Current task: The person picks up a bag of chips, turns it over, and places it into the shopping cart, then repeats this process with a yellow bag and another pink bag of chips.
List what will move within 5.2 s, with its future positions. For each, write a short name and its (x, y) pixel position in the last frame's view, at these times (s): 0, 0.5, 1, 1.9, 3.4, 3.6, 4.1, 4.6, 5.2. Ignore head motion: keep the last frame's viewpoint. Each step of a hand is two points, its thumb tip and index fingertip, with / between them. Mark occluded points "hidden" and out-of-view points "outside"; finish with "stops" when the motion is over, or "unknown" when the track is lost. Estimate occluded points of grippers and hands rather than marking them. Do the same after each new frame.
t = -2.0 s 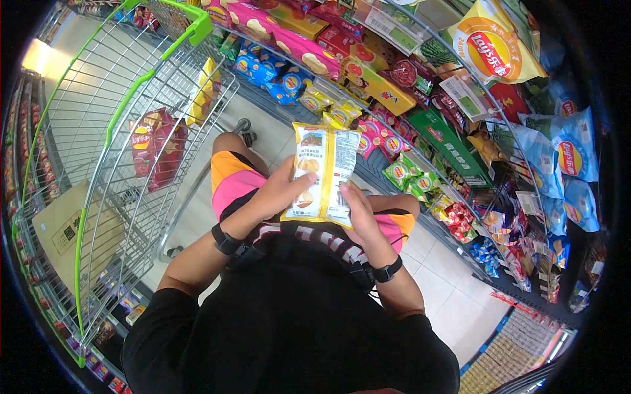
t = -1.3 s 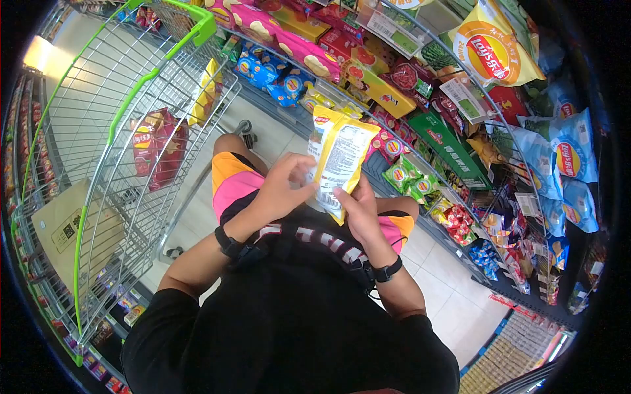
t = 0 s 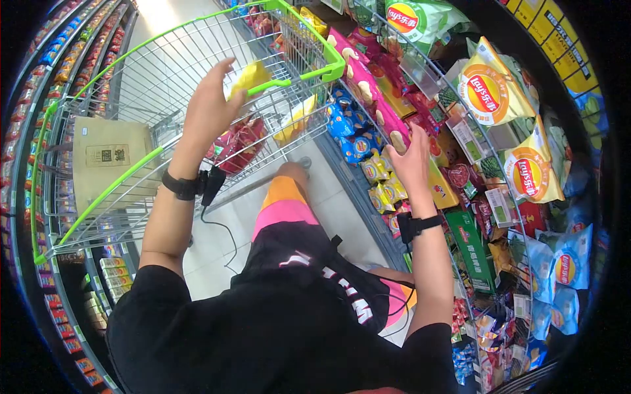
small yellow chip bag: (250, 79) (247, 119) stops
pink Lay's chip bag: (390, 120) (396, 131) (367, 217) (358, 248) (361, 244) (360, 244) (356, 233) (377, 227) (386, 224)
left hand: (240, 91)/(232, 61) (251, 98)/(250, 75) (371, 216)/(379, 174) (367, 232)/(372, 216) (369, 230)/(372, 212) (368, 229)/(372, 210) (365, 209)/(367, 201) (370, 235)/(373, 220) (360, 233)/(367, 215)
right hand: (395, 145)/(413, 123) (413, 154)/(415, 151) (417, 239)/(419, 231) (386, 252)/(395, 234) (383, 250)/(390, 231) (383, 249)/(389, 231) (371, 253)/(374, 236) (392, 243)/(389, 234) (388, 241)/(396, 230)

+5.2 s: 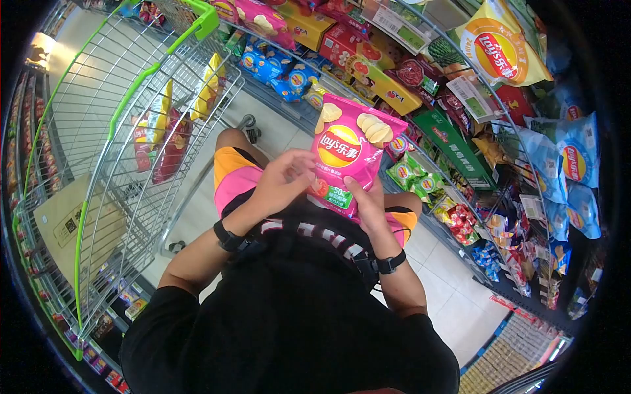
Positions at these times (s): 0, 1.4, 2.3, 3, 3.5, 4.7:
pink Lay's chip bag: (347, 153) (336, 187) (336, 162) (350, 148) (304, 124) (157, 122)
left hand: (309, 181)/(311, 157) (320, 204)/(318, 163) unknown
right hand: (347, 178)/(355, 160) (354, 193)/(357, 166) (360, 169)/(345, 167) (349, 166)/(352, 153) (331, 146)/(342, 120) (265, 43)/(265, 27)

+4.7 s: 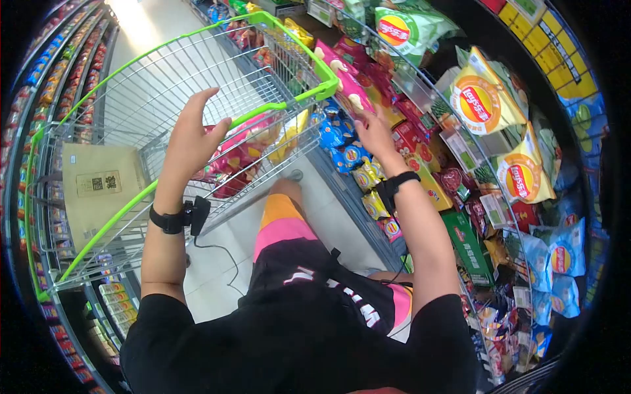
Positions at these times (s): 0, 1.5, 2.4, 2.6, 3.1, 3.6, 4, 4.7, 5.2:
pink Lay's chip bag: (354, 95) (393, 245) (378, 249) (378, 255) (374, 253) (378, 245) (379, 239) (368, 238) (388, 230)
left hand: (223, 122)/(214, 90) outside/(523, 382) (347, 265)/(368, 227) (357, 275)/(374, 230) (369, 245)/(372, 230) (364, 231)/(365, 214) (375, 235)/(374, 218) (366, 220)/(367, 210) (362, 223)/(362, 206)
right hand: (359, 124)/(362, 110) (424, 250)/(423, 252) (420, 253)/(421, 251) (420, 255)/(422, 252) (415, 251)/(426, 235) (384, 257)/(394, 237) (392, 255)/(393, 237) (378, 260)/(381, 240) (392, 248)/(396, 235)

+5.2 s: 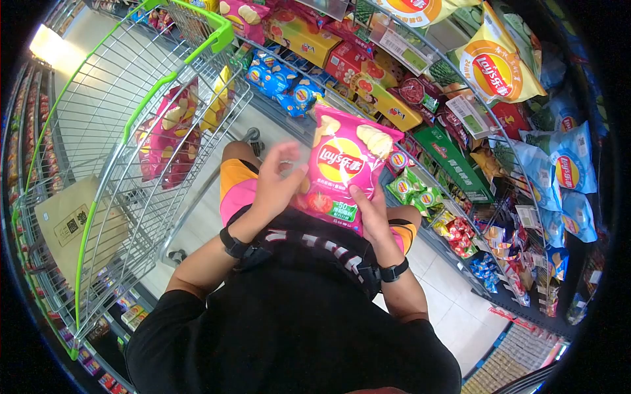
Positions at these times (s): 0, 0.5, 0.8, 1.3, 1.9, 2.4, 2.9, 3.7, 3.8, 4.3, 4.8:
pink Lay's chip bag: (344, 165) (323, 154) (337, 196) (337, 196) (340, 201) (342, 172) (338, 172) (316, 150) (318, 154) (289, 109) (108, 116)
left hand: (304, 167)/(301, 148) (323, 189)/(311, 146) (315, 204)/(323, 178) (324, 207)/(322, 166) (323, 207)/(327, 182) (320, 181)/(317, 154) (323, 180)/(325, 164) (316, 174)/(301, 139) (313, 177)/(301, 144) (244, 145)/(223, 104) (94, 142)/(78, 130)
right hand: (351, 187)/(356, 170) (332, 217)/(340, 175) (373, 196)/(381, 158) (358, 199)/(366, 168) (360, 205)/(361, 171) (354, 184)/(350, 173) (356, 181)/(345, 176) (334, 203)/(354, 160) (352, 183)/(370, 153) (302, 146)/(308, 111) (260, 62)/(267, 36)

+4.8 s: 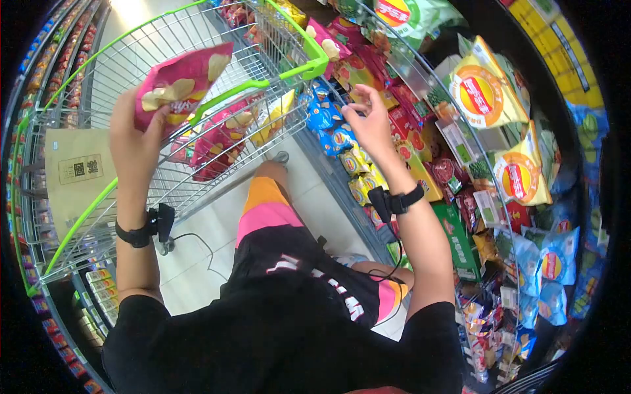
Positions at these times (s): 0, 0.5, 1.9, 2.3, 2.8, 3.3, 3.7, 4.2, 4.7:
pink Lay's chip bag: (180, 87) hidden (168, 168) stops
pink Lay's chip bag: (326, 42) (326, 40) (383, 243) (381, 255) (369, 253) (378, 234) (376, 224) (387, 218) (373, 196)
left hand: (165, 108)/(153, 86) (182, 116)/(170, 89) (358, 238)/(370, 214) (366, 250)/(373, 229) (356, 246)/(360, 228) (367, 231)/(370, 208) (362, 231)/(364, 223) (350, 227)/(355, 204) (362, 228)/(358, 192)
right hand: (344, 108)/(356, 87) (335, 66)/(341, 52) (424, 256)/(430, 257) (397, 274)/(413, 242) (378, 262)/(383, 244) (381, 250)/(386, 231) (390, 242)/(382, 230) (382, 241)/(391, 225) (359, 263)/(379, 230)

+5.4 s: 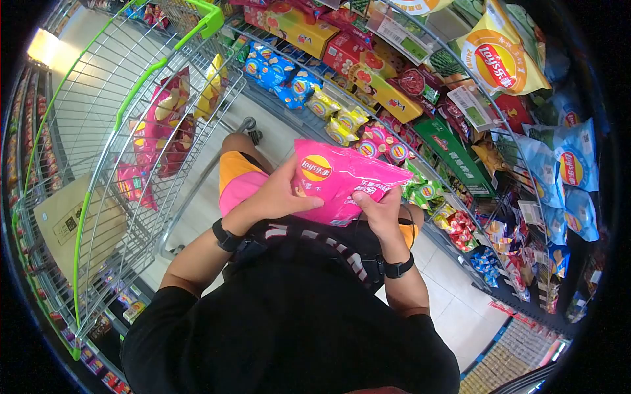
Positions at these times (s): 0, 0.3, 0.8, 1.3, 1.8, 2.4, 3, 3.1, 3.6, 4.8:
pink Lay's chip bag: (342, 183) (342, 181) (330, 169) (335, 161) (346, 144) (332, 162) (74, 88) (71, 89) (99, 143) (151, 116)
left hand: (322, 204)/(320, 155) (323, 197)/(320, 156) (314, 175)/(312, 152) (316, 174)/(315, 156) (320, 191)/(317, 150) (311, 188)/(308, 146) (79, 116)/(61, 107) (67, 117)/(51, 103) (79, 145)/(72, 125) (128, 110)/(130, 103)
right hand: (354, 190)/(364, 167) (352, 193)/(362, 168) (341, 198)/(347, 166) (349, 178)/(339, 169) (334, 187)/(350, 157) (348, 179)/(355, 153) (342, 176)/(338, 165) (337, 174)/(334, 163) (330, 178)/(326, 169) (328, 187)/(325, 181)

